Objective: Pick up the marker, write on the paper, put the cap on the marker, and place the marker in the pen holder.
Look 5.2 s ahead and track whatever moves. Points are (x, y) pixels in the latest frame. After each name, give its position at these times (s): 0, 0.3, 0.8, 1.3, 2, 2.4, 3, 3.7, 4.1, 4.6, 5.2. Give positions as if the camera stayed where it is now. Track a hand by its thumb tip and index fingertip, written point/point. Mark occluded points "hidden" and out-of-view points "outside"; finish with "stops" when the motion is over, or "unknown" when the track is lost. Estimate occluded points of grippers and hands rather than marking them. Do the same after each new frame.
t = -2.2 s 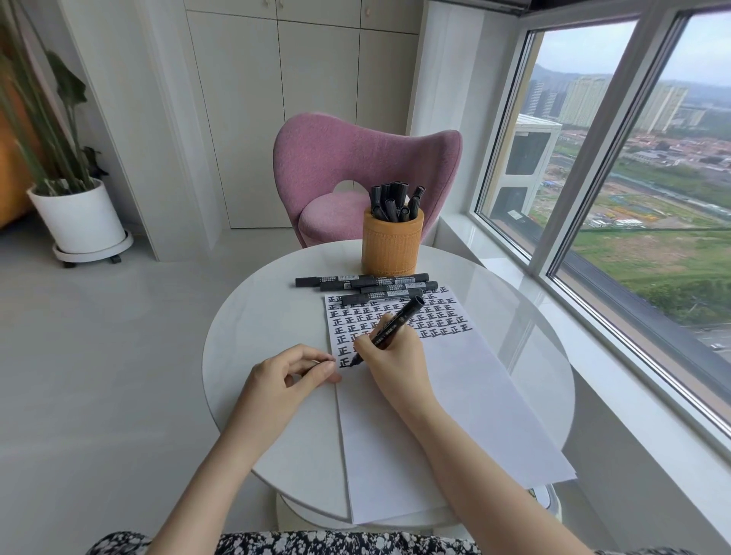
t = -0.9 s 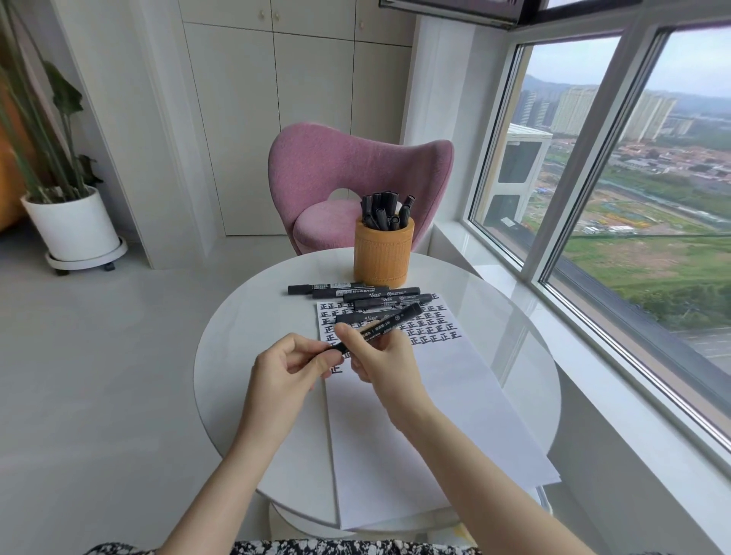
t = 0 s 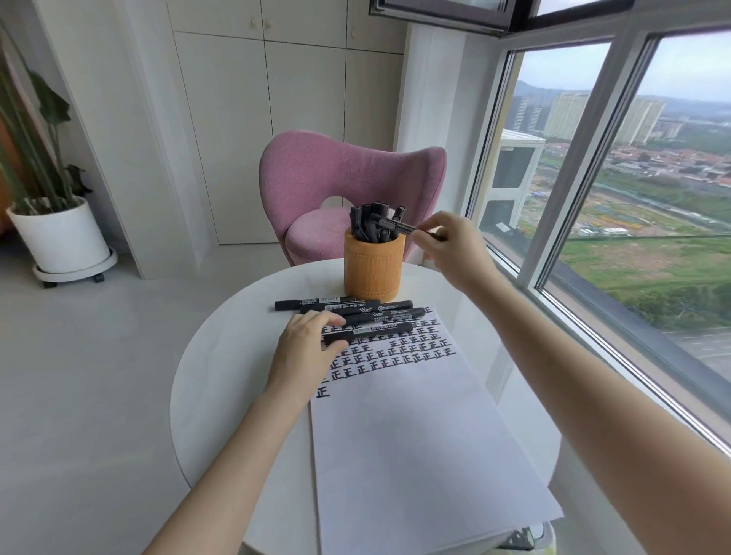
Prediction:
black marker: (405, 228) (397, 213) (386, 200) (381, 198) (388, 198) (387, 199) (388, 197) (384, 196) (389, 198) (393, 201) (375, 208)
left hand: (344, 337)/(343, 319) (343, 342)/(342, 326) (342, 341)/(343, 329) (339, 340)/(341, 329) (333, 313)/(335, 305) (358, 235)/(354, 226) (363, 219)/(362, 209) (360, 225)/(352, 205) (347, 220)/(353, 210) (342, 224)/(347, 215) (355, 233)/(350, 211)
right hand: (417, 231)/(417, 234) (413, 204)/(408, 216) (390, 176)/(394, 191) (382, 177)/(393, 173) (388, 178)/(391, 171) (390, 178)/(392, 170) (390, 180)/(389, 171) (390, 178)/(383, 168) (399, 181)/(390, 169) (407, 190)/(398, 178) (386, 200)/(372, 191)

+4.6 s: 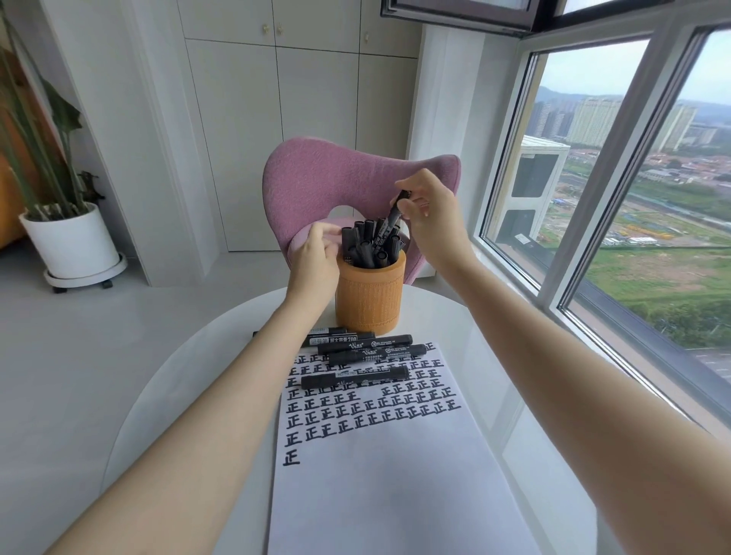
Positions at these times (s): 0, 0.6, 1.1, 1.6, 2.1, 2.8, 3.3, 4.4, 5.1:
black marker: (391, 220) (371, 227) (373, 233) hidden hidden hidden hidden hidden hidden
black marker: (355, 377) (355, 377) (355, 377) (355, 377) (342, 382) (338, 387) (336, 384) (363, 405) (360, 409)
left hand: (331, 246)/(339, 235) (347, 255)/(342, 230) (362, 242)/(357, 228) (317, 293)/(314, 287) (322, 389)/(326, 373) (322, 403)/(321, 390) (310, 409)/(302, 434) (278, 437)/(279, 426) (279, 439)/(280, 432)
right hand: (408, 207)/(398, 193) (383, 218)/(367, 207) (381, 239)/(370, 214) (390, 299)/(373, 289) (345, 378)/(343, 364) (326, 379)/(345, 388) (315, 378)/(324, 406) (325, 402)/(343, 439) (324, 405)/(344, 434)

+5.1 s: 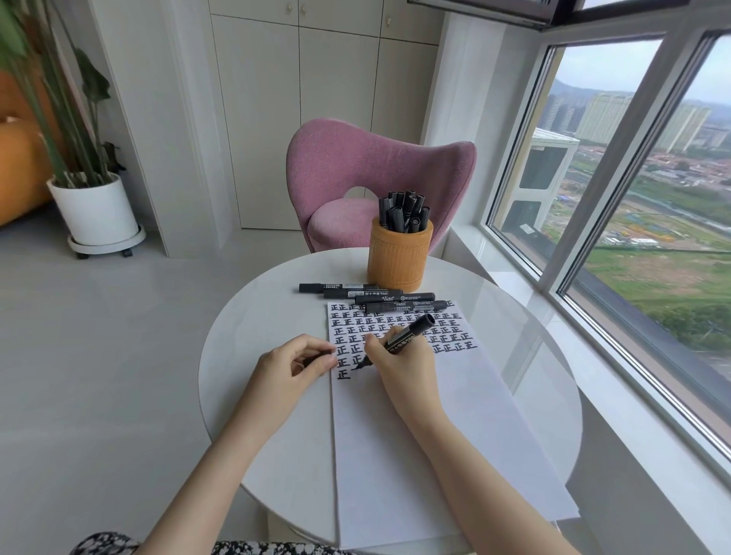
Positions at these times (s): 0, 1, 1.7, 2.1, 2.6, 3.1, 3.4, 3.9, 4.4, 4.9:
black marker: (397, 340) (399, 341) (395, 343) (396, 343) (402, 341) (411, 328) (397, 329) (373, 327) (356, 301) (430, 215)
left hand: (334, 359)/(336, 353) (333, 359)/(336, 353) (332, 359)/(336, 353) (332, 359)/(336, 354) (333, 361)/(337, 353) (331, 353)/(329, 338) (332, 353)/(325, 341) (328, 351)/(326, 349) (318, 333)/(321, 339) (364, 263)/(370, 257)
right hand: (369, 335)/(388, 354) (373, 339)/(388, 356) (367, 339)/(382, 358) (367, 340)/(382, 358) (376, 344)/(388, 356) (372, 311)/(407, 345) (364, 320)/(395, 338) (339, 326)/(354, 344) (321, 326)/(338, 332) (442, 229)/(430, 244)

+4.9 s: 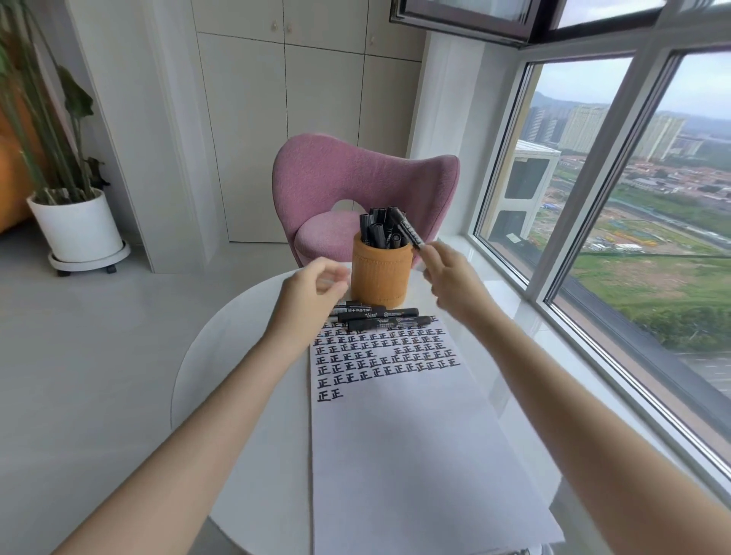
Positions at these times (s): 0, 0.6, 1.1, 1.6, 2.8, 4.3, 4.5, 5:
black marker: (410, 231) (417, 213) (398, 209) (399, 206) (396, 206) (388, 221) (382, 222) hidden
left hand: (344, 281)/(350, 275) (374, 244)/(375, 221) (367, 243)/(378, 221) (366, 237)/(374, 219) (370, 231)/(374, 213) (391, 227)/(378, 209) (378, 235)/(369, 211) (330, 292)/(340, 283)
right hand: (422, 246)/(411, 260) (415, 196)/(420, 207) (402, 186)/(411, 183) (406, 184)/(404, 173) (405, 190)/(399, 177) (389, 207)/(378, 215) (391, 211)/(380, 201) (412, 269)/(398, 262)

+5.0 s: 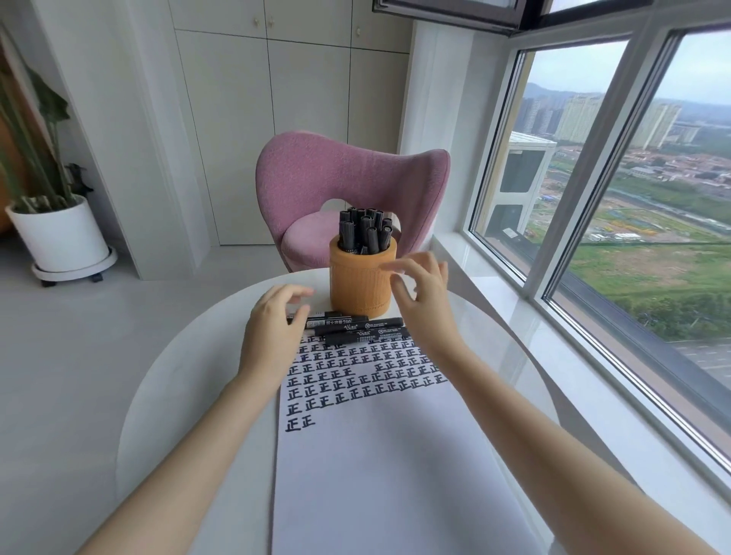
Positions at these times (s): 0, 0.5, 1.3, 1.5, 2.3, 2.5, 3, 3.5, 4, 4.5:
black marker: (368, 335) (361, 336) (352, 354) (365, 345) (378, 349) (375, 366) (370, 383) stops
left hand: (303, 305)/(314, 294) (312, 349)/(319, 339) (334, 363)/(331, 346) (333, 362)/(342, 342) (287, 367)/(309, 364) (279, 382)/(281, 366) (287, 393)/(283, 384) (289, 396)/(287, 388) stops
right hand: (393, 277)/(377, 270) (371, 335)/(373, 321) (353, 343)/(361, 348) (340, 337)/(351, 368) (364, 337)/(367, 362) (352, 347)/(342, 367) (342, 379)/(354, 394) (339, 378)/(357, 400) (342, 378)/(358, 398) (340, 384)/(358, 399)

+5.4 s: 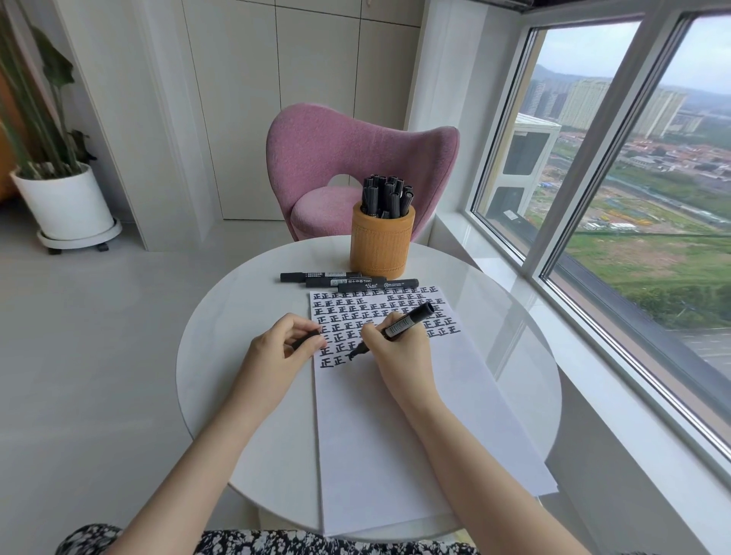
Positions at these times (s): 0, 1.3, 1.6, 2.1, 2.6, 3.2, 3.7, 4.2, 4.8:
black marker: (394, 328) (399, 328) (409, 321) (384, 311) (364, 307) (385, 251) (401, 203) (386, 194) (387, 201)
left hand: (323, 340)/(321, 333) (322, 339)/(320, 332) (323, 335)/(326, 324) (325, 336)/(314, 324) (321, 335)/(318, 331) (316, 277)/(327, 282) (344, 264)/(355, 258) (347, 281)/(357, 276) (337, 287)/(348, 279)
right hand: (369, 327)/(385, 340) (374, 332)/(391, 339) (372, 307)/(391, 333) (356, 303)/(372, 324) (335, 310)/(353, 326) (373, 252)/(376, 264) (415, 198)/(422, 215) (382, 159)/(386, 169) (388, 196)/(388, 197)

